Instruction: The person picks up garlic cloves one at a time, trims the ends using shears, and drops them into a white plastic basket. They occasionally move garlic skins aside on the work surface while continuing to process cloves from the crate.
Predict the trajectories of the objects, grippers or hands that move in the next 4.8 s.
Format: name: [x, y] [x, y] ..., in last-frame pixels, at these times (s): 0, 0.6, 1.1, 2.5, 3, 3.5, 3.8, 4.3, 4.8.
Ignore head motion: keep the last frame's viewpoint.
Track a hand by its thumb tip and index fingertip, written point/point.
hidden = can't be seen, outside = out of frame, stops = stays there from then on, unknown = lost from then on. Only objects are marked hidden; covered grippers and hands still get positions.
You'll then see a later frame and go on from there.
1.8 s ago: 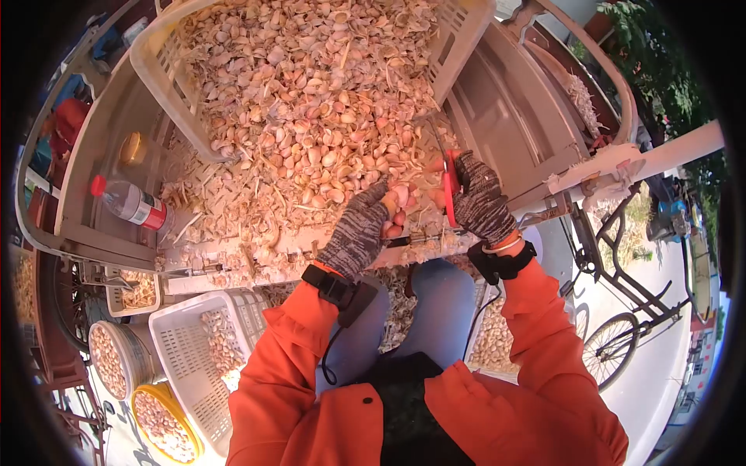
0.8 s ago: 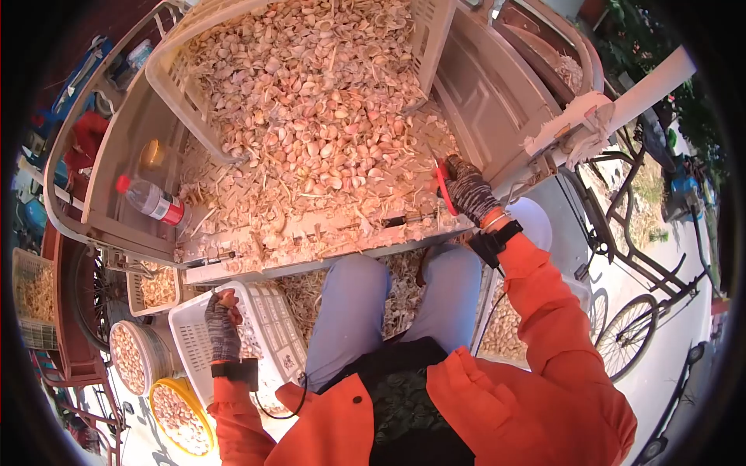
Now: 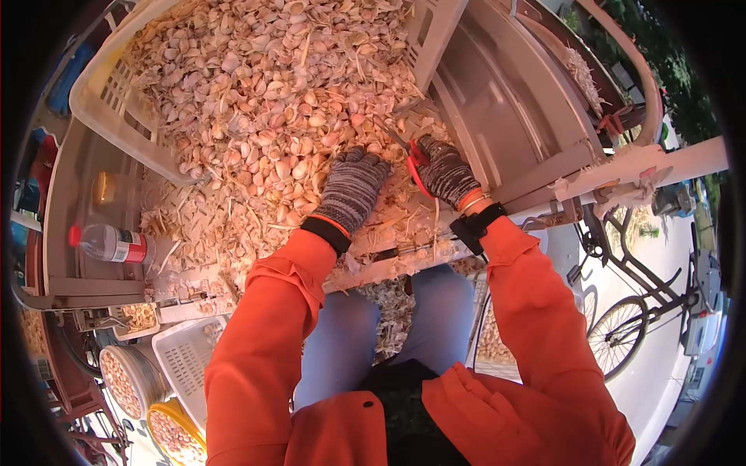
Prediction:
red-handled shears: [411, 154] [430, 166] [363, 153] [401, 152] [398, 135] [411, 190] [425, 238] [461, 218] [387, 230]
small handful of garlic cloves: hidden [380, 178] [350, 209] [350, 256] [353, 202] [357, 191] [366, 225] [341, 267] hidden
left hand: [371, 188]/[379, 167] [378, 201]/[378, 182] [341, 195]/[359, 198] [345, 253]/[355, 240] [353, 197]/[360, 188] [364, 205]/[365, 188] [370, 244]/[369, 222] [344, 268]/[350, 252] [223, 377]/[212, 363]
right hand: [414, 159]/[412, 150] [428, 164]/[433, 159] [373, 159]/[369, 147] [401, 162]/[408, 152] [388, 144]/[389, 132] [410, 204]/[415, 180] [431, 251]/[436, 224] [440, 231]/[449, 222] [394, 239]/[388, 221]

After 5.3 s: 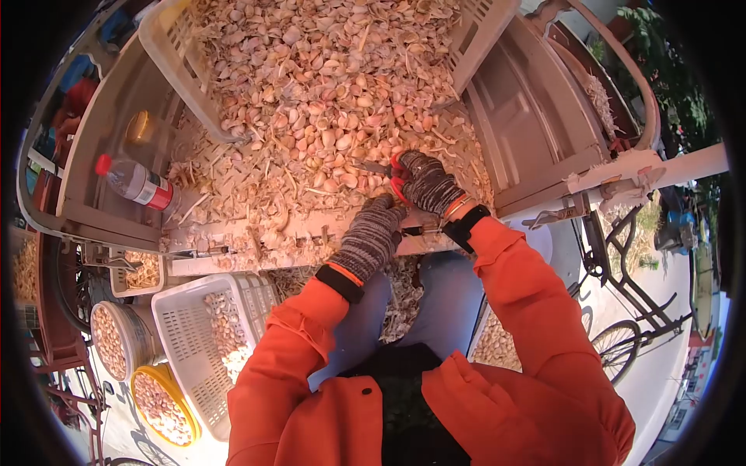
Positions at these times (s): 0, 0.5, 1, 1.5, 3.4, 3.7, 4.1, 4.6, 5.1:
red-handled shears: [390, 172] [442, 196] [471, 244] [457, 278] [377, 326] [390, 346] [396, 337] [423, 350] [440, 339]
small handful of garlic cloves: hidden hidden hidden hidden hidden hidden [380, 347] [386, 342] [409, 327]
left hand: [388, 227]/[394, 205] [387, 190]/[393, 172] [362, 221]/[378, 210] [424, 292]/[420, 284] [373, 316]/[380, 315] [375, 329]/[381, 326] [381, 340]/[391, 332] [387, 333]/[395, 313] [412, 330]/[412, 298]
right hand: [396, 180]/[394, 164] [447, 203]/[448, 190] [470, 245]/[474, 236] [456, 293]/[460, 277] [386, 324]/[385, 314] [407, 345]/[404, 326] [399, 350]/[403, 327] [421, 361]/[432, 343] [443, 343]/[452, 332]

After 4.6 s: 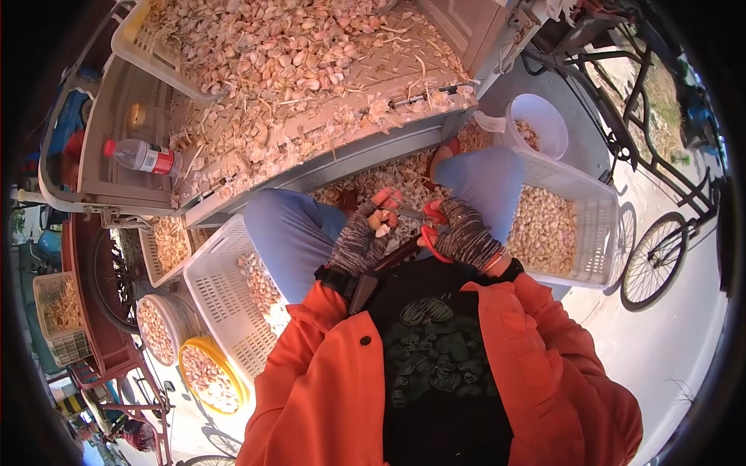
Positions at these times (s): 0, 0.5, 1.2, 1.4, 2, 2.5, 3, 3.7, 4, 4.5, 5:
red-handled shears: [424, 221] [436, 201] [448, 164] [439, 97] [447, 91] [456, 85] [444, 92] [442, 76] [384, 17] [403, 15] [405, 47]
small handful of garlic cloves: [384, 221] [394, 189] [384, 164] [381, 156] [384, 68] [386, 19] [394, 73] [373, 90] [372, 79] [369, 63] [367, 48]
left hand: [379, 208]/[387, 190] [394, 189]/[391, 161] [384, 190]/[385, 173] [383, 162]/[388, 145] [366, 22]/[368, 20] [392, 17]/[394, 15] [389, 63]/[395, 56] [378, 82]/[380, 76] [356, 45]/[360, 53] [368, 33]/[366, 23] [353, 36]/[366, 36]
right hand: [425, 235]/[433, 212] [441, 206]/[447, 190] [437, 184]/[449, 155] [428, 107]/[445, 90] [445, 94]/[447, 81] [455, 88]/[459, 76] [452, 101]/[461, 82] [433, 79]/[444, 70] [388, 22]/[392, 12] [407, 19]/[409, 11] [407, 53]/[410, 36]

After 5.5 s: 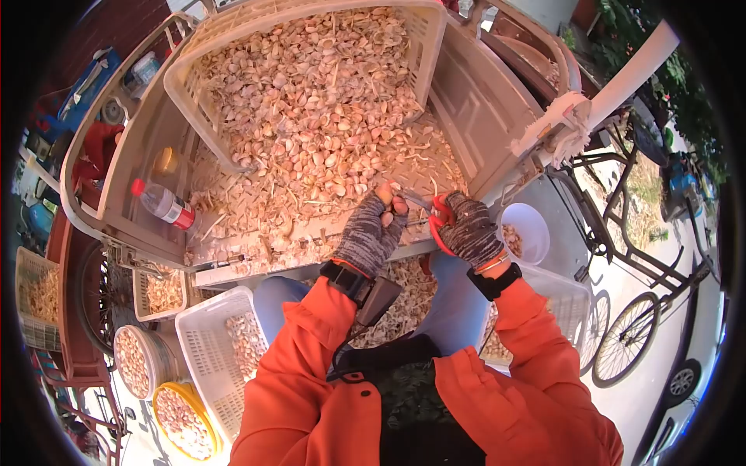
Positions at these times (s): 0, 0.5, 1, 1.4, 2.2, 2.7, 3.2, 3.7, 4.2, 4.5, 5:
red-handled shears: [432, 212] [420, 171] [385, 147] [393, 158] [387, 238] [420, 132] [426, 144] [449, 171] [453, 200] [460, 206] [448, 199]
small handful of garlic cloves: [388, 204] [358, 197] [367, 184] [378, 189] [333, 235] hidden hidden hidden hidden hidden hidden
garlic clove: hidden hidden hidden hidden hidden hidden hidden hidden hidden [385, 130] [405, 186]
left hand: [383, 186]/[391, 183] [355, 180]/[361, 180] [365, 177]/[368, 173] [377, 185]/[379, 176] [342, 236]/[348, 231] [234, 321]/[217, 311] [382, 137]/[385, 122] [371, 132]/[364, 123] [394, 165]/[387, 158] [401, 144]/[390, 139] [396, 184]/[403, 173]
right hand: [432, 221]/[440, 203] [414, 177]/[422, 169] [386, 157]/[384, 146] [382, 181]/[383, 174] [388, 249]/[396, 229] [420, 132]/[425, 125] [423, 149]/[418, 143] [447, 169]/[445, 166] [454, 201]/[452, 195] [458, 210]/[458, 202] [451, 207]/[458, 189]

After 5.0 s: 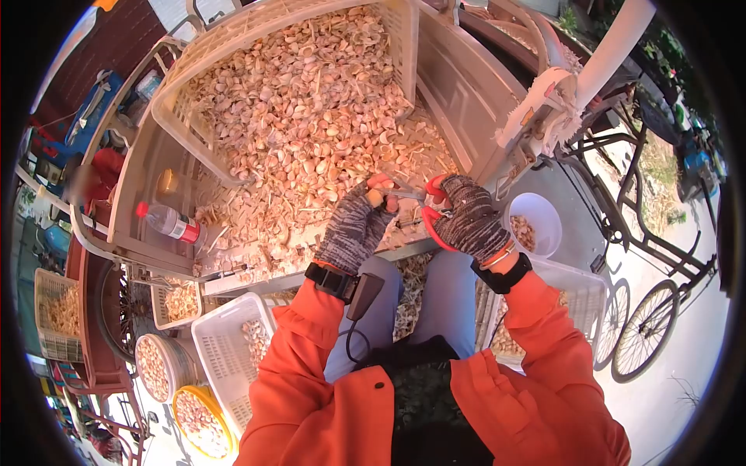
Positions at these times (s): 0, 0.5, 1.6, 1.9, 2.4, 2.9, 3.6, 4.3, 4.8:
red-handled shears: [427, 200] [441, 223] [422, 243] [421, 251] [418, 259] [442, 212] [401, 147] [431, 184] [440, 241]
garlic clove: [382, 190] [366, 186] [368, 231] [366, 242] [375, 250] [297, 270] hidden hidden hidden
garlic clove: hidden hidden hidden hidden hidden hidden hidden [403, 162] [368, 224]
left hand: [372, 189]/[381, 176] [370, 195]/[369, 179] [387, 238]/[386, 224] [376, 247]/[383, 234] [386, 258]/[384, 262] [302, 272]/[308, 265] [366, 162]/[371, 143] [401, 171]/[401, 157] [369, 226]/[371, 220]
right hand: [430, 208]/[436, 189] [445, 224]/[448, 214] [430, 252]/[437, 232] [427, 260]/[433, 242] [426, 269]/[426, 252] [426, 214]/[435, 206] [407, 153]/[410, 141] [435, 194]/[444, 176] [429, 250]/[436, 248]

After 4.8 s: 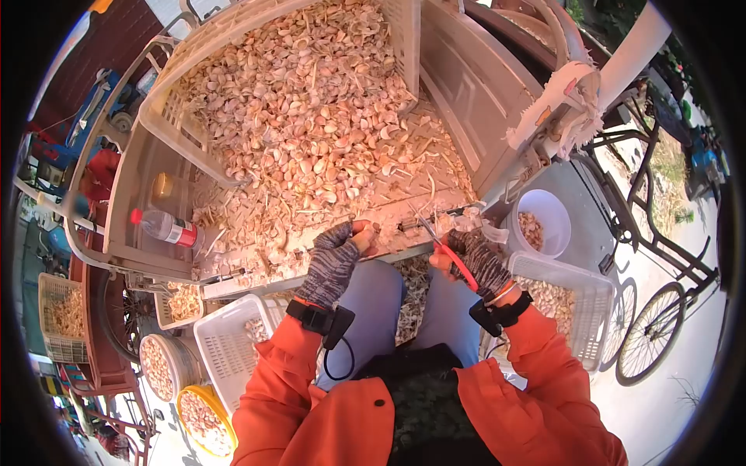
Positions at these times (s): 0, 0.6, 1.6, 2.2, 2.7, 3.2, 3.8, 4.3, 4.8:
red-handled shears: [444, 249] [403, 216] [425, 288] [421, 285] [388, 168] [348, 151] [362, 138] [380, 188] [378, 203]
garlic clove: [366, 232] hidden [381, 240] [251, 326] hidden hidden hidden hidden hidden
garlic clove: hidden hidden hidden hidden hidden hidden [350, 165] [325, 194] [338, 199]
left hand: [367, 235]/[370, 227] [330, 178]/[323, 156] [389, 250]/[395, 233] [258, 329]/[252, 320] [338, 176]/[338, 155] [289, 195]/[286, 185] [347, 166]/[350, 161] [319, 193]/[329, 179] [332, 206]/[335, 189]
right hand: [432, 260]/[440, 256] [404, 223]/[408, 208] [413, 289]/[418, 290] [412, 284]/[414, 283] [390, 178]/[398, 167] [354, 157]/[357, 146] [354, 163]/[358, 149] [375, 214]/[385, 179] [388, 217]/[391, 188]

